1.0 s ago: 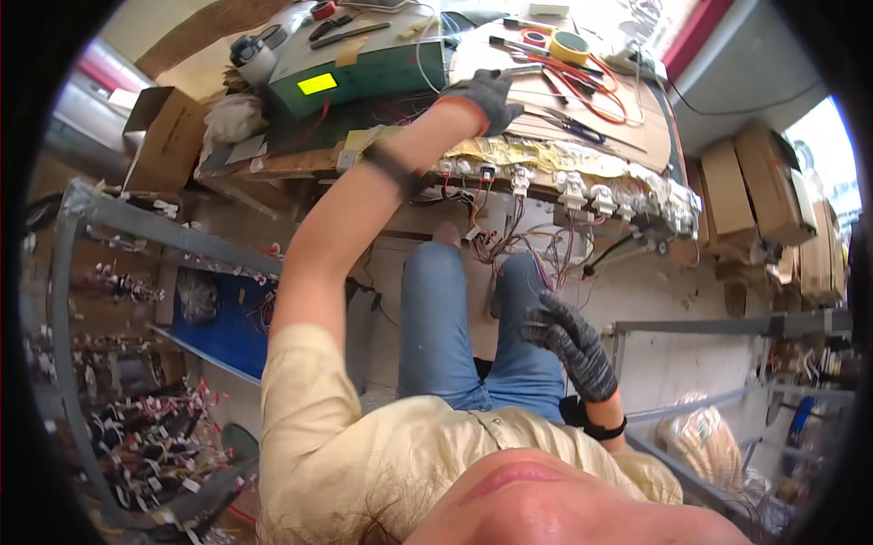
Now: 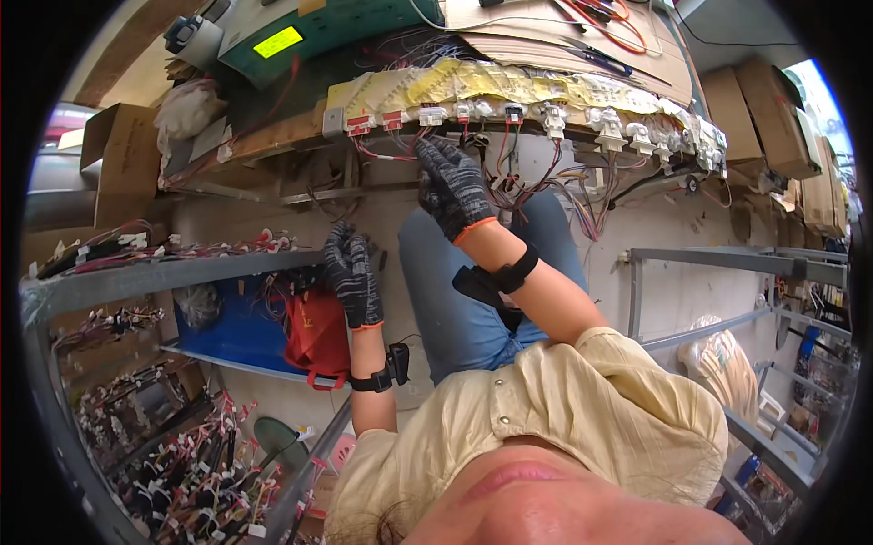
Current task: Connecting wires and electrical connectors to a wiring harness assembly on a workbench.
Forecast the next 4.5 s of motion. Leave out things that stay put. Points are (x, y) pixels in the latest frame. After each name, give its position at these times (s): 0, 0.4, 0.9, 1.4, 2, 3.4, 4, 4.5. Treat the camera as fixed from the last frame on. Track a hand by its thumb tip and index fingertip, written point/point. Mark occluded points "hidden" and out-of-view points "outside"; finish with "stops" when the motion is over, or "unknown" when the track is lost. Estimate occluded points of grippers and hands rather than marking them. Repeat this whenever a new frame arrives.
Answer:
multicolored wiring harness with white connectors: (507, 198) (504, 194) (505, 193) (505, 190) (502, 191) (506, 186) (503, 170) (499, 167)
left hand: (358, 241)/(345, 226) (367, 213)/(362, 198) (395, 178)/(391, 166) (419, 143)/(411, 138) (410, 157)/(402, 141) (402, 140)/(414, 132) (414, 141)/(414, 130) (409, 135)/(413, 128)
right hand: (421, 148)/(421, 143) (432, 133)/(432, 137) (445, 136)/(443, 133) (445, 137)/(445, 135) (430, 130)/(427, 130) (428, 142)/(421, 145) (515, 151)/(512, 140) (505, 133)/(499, 131)

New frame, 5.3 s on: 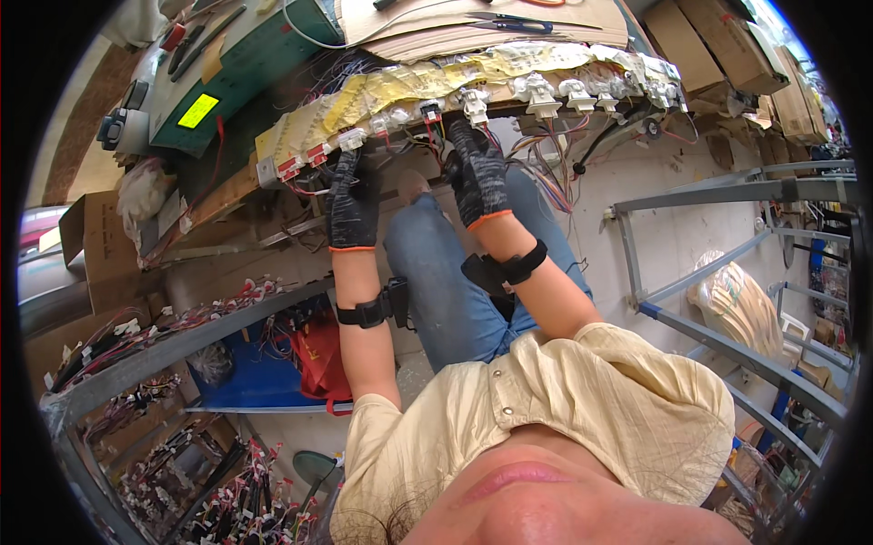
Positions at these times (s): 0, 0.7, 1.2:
multicolored wiring harness with white connectors: (442, 163) (426, 145) (417, 143)
left hand: (348, 160)/(354, 152) (354, 148)/(357, 138) (368, 147)/(372, 137)
right hand: (452, 129)/(450, 133) (436, 127)/(439, 128) (435, 126)/(424, 137)

